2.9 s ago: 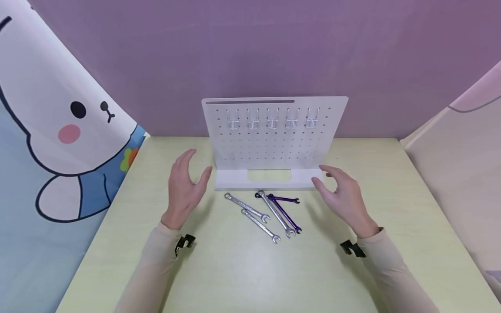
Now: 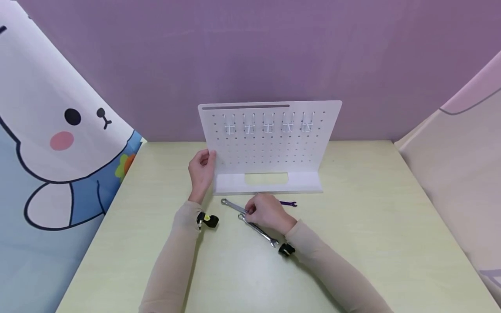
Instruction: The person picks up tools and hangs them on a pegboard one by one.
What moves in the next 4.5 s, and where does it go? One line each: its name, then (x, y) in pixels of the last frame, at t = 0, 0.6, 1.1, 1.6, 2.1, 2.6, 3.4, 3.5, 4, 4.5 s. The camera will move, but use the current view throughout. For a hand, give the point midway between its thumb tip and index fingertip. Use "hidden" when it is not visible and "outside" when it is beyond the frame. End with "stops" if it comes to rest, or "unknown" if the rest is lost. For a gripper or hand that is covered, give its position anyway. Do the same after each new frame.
silver combination wrench: (244, 211) (245, 208) (244, 204) (243, 200) (242, 195) (243, 188) (242, 177) (241, 175) (241, 170) (241, 164)
right hand: (243, 217) (243, 212) (243, 209) (243, 204) (244, 200) (244, 192) (243, 181) (243, 180) (242, 174) (242, 168)

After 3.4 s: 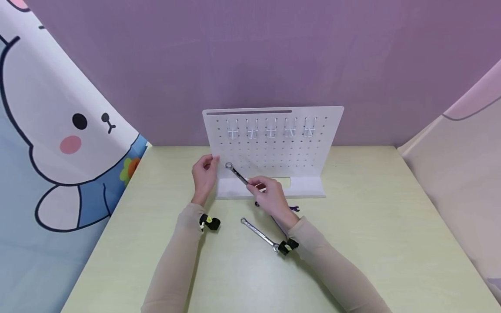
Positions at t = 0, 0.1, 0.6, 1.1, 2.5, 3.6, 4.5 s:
silver combination wrench: (245, 181) (244, 179) (243, 174) (244, 168) (245, 159) (246, 157) (242, 156)
right hand: (246, 185) (245, 184) (244, 178) (245, 172) (245, 164) (246, 161) (241, 159)

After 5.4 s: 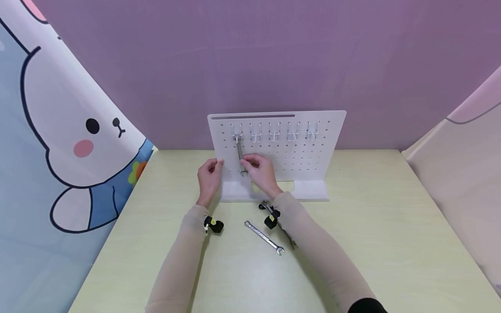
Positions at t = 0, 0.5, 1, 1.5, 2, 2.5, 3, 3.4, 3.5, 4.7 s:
right hand: (239, 160) (238, 160) (239, 159) (240, 160) (242, 162) (245, 167) (249, 175) (252, 185) (252, 186) (267, 211)

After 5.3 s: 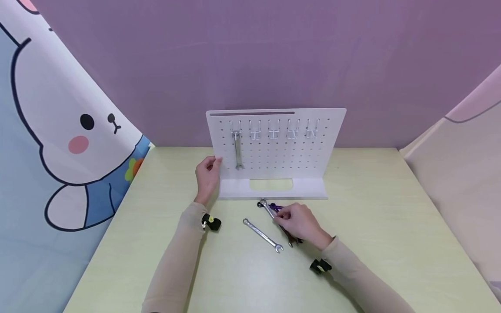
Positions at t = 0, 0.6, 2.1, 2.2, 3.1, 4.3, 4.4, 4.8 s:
larger silver combination wrench: (278, 222) (278, 221) (272, 213) (271, 211) (269, 206) (268, 198) (268, 197) (266, 191)
right hand: (272, 221) (272, 223) (269, 216) (269, 215) (266, 208) (266, 198) (265, 196) (264, 190)

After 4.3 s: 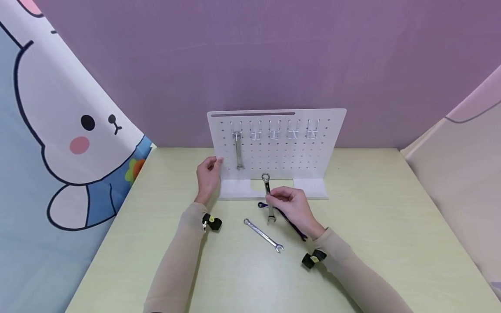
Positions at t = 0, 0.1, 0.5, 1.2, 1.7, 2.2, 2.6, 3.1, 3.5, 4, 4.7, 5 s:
larger silver combination wrench: (268, 198) (268, 197) (267, 191) (262, 185) (260, 181) (257, 176) (258, 173) (257, 169) (258, 166) (259, 163) stops
right hand: (266, 198) (266, 197) (264, 190) (260, 182) (257, 177) (255, 171) (254, 168) (254, 163) (255, 160) (257, 157) stops

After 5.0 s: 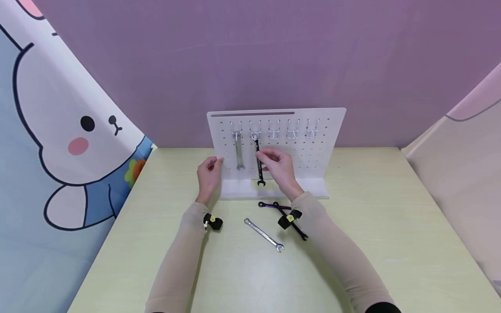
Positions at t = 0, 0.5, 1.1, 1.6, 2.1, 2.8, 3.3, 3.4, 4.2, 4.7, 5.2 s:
right hand: (256, 153) (256, 152) (256, 151) (255, 150) (255, 151) (255, 151) (256, 152) (257, 152) (255, 168) (257, 185) (258, 202)

